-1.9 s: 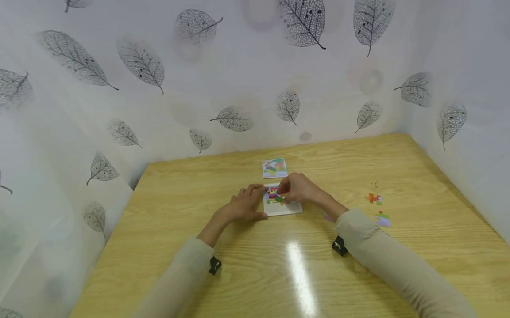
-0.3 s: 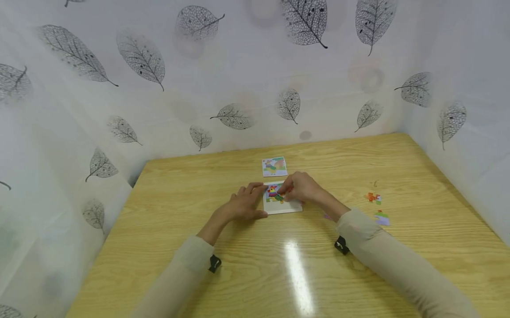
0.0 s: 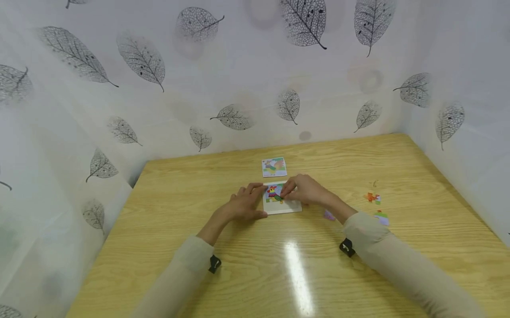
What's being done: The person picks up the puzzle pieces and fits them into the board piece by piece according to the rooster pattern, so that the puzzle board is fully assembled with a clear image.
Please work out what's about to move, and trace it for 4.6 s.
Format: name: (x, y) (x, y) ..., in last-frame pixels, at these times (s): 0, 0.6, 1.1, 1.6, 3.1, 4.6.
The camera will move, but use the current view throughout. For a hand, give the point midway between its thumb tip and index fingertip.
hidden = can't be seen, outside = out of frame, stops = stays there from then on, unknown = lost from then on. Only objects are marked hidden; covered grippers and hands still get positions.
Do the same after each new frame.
orange rooster tail puzzle piece: (373, 198) (373, 198) (373, 198) (373, 198) (350, 195) (289, 195)
right hand: (283, 198) (320, 182) (352, 182) (370, 195) (351, 196) (291, 196)

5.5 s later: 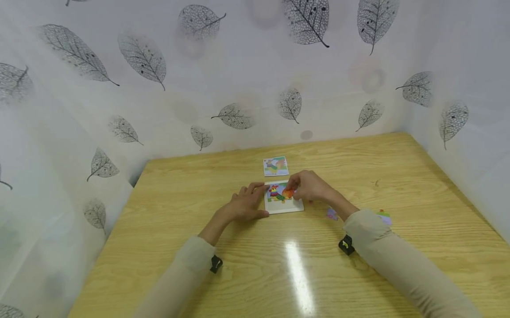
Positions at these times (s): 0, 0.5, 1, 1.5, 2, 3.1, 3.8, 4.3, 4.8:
right hand: (291, 196) (291, 196) (293, 197) (292, 197) (292, 196) (323, 198) (332, 213) stops

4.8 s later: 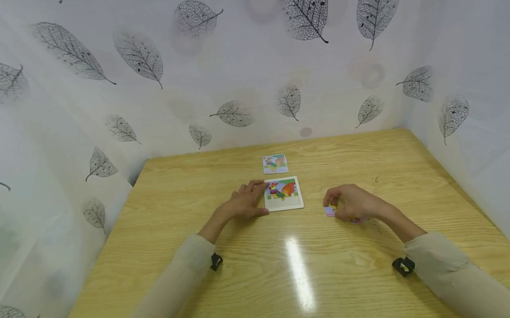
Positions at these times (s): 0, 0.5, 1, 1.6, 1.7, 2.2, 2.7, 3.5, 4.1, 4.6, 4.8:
lavender corner puzzle piece: (330, 210) (320, 211) (298, 202) (280, 200) (278, 201) (272, 203) stops
right hand: (333, 213) (321, 213) (300, 204) (281, 200) (278, 201) (273, 204) (273, 204) (275, 205) (274, 205) (278, 205) (283, 208)

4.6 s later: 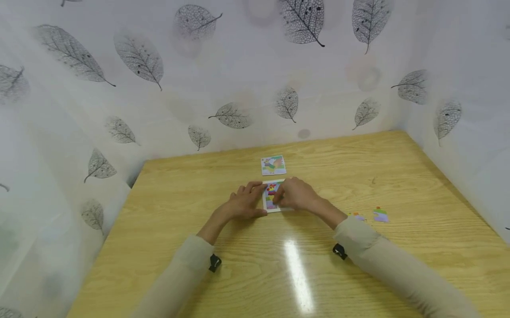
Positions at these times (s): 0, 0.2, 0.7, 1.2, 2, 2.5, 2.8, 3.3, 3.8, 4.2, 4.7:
yellow and lavender puzzle piece: (356, 216) (356, 216) (356, 216) (356, 216) (353, 217) (352, 218) (349, 218) (330, 209) (314, 201) (304, 198) (289, 201)
right hand: (276, 206) (281, 208) (307, 198) (336, 204) (352, 219) (353, 220) (350, 220) (329, 211) (313, 202) (302, 199) (290, 201)

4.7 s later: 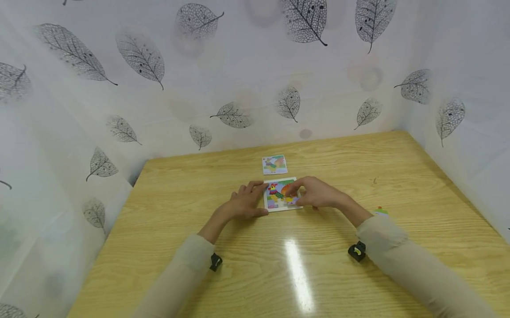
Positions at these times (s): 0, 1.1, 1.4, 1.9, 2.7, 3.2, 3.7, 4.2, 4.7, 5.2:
right hand: (291, 201) (282, 204) (282, 205) (282, 204) (287, 201) (321, 192) (363, 202) (376, 211) (378, 216) (377, 215)

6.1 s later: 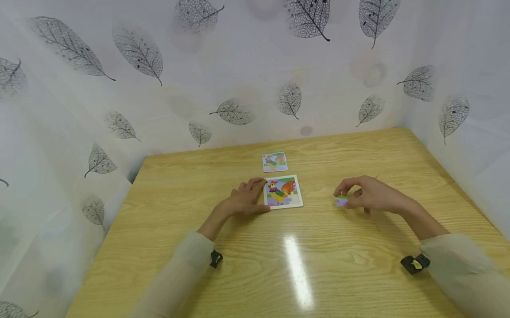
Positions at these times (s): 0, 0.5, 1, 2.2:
green and lavender puzzle piece: (342, 201) (310, 195) (295, 198) (292, 199)
right hand: (339, 202) (309, 196) (296, 200) (293, 202)

